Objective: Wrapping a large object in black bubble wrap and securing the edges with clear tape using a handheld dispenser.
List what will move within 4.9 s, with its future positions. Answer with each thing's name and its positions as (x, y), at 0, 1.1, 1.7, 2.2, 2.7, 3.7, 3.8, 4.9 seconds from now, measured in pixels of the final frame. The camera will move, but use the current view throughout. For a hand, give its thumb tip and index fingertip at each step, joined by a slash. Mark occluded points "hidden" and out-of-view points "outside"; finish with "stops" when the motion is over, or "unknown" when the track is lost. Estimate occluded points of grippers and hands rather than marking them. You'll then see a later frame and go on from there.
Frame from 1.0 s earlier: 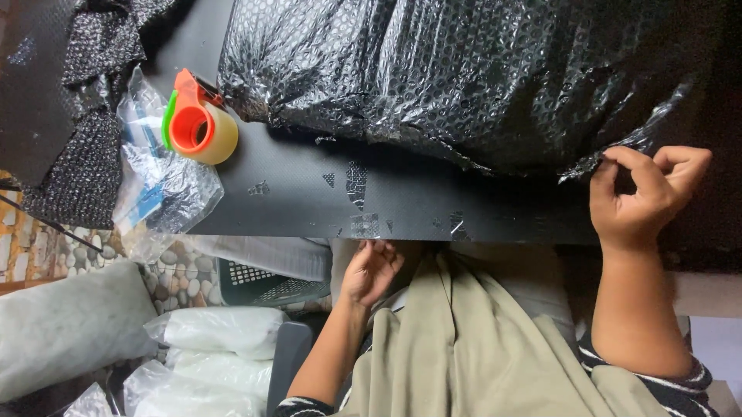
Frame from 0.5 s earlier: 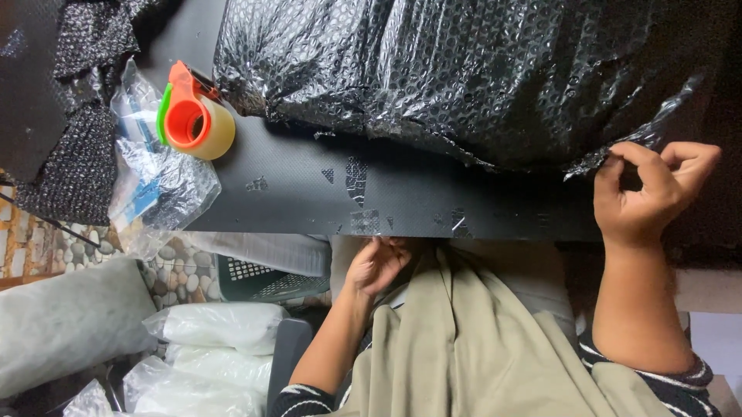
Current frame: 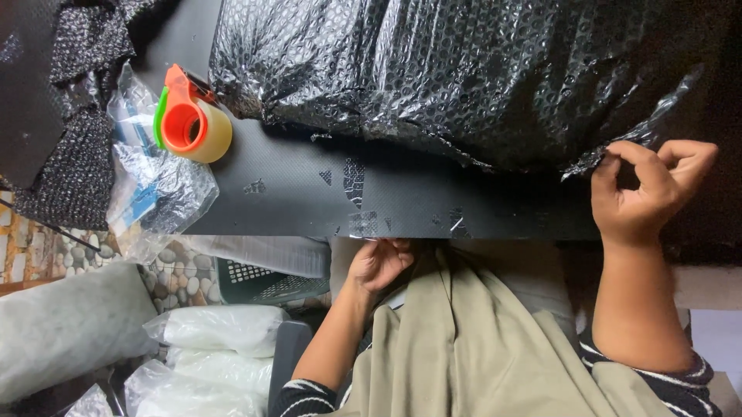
strip of clear tape: (363, 225) (363, 225) (363, 225) (365, 224) (363, 225) (363, 223) (363, 223) (340, 229)
left hand: (383, 237)/(384, 239) (377, 236)/(382, 240) (376, 235)/(378, 241) (375, 240)/(375, 246) (365, 239)/(367, 243) (360, 244)/(365, 246) (361, 241)/(365, 245) (340, 249)/(334, 251)

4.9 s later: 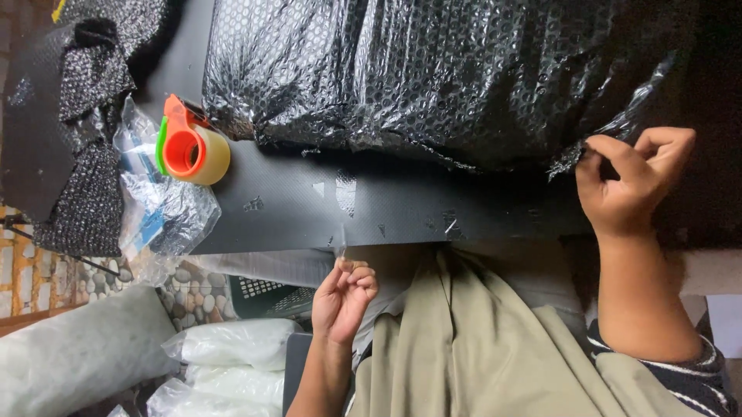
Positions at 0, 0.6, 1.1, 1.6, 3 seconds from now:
strip of clear tape: (339, 243) (453, 278) hidden hidden hidden
left hand: (340, 263)/(334, 265) (441, 271)/(417, 268) (555, 160)/(577, 114) (547, 166)/(574, 108) (221, 80)/(200, 70)
right hand: (599, 149)/(592, 138) (594, 145)/(607, 110) (579, 144)/(655, 95) (593, 153)/(583, 128) unknown

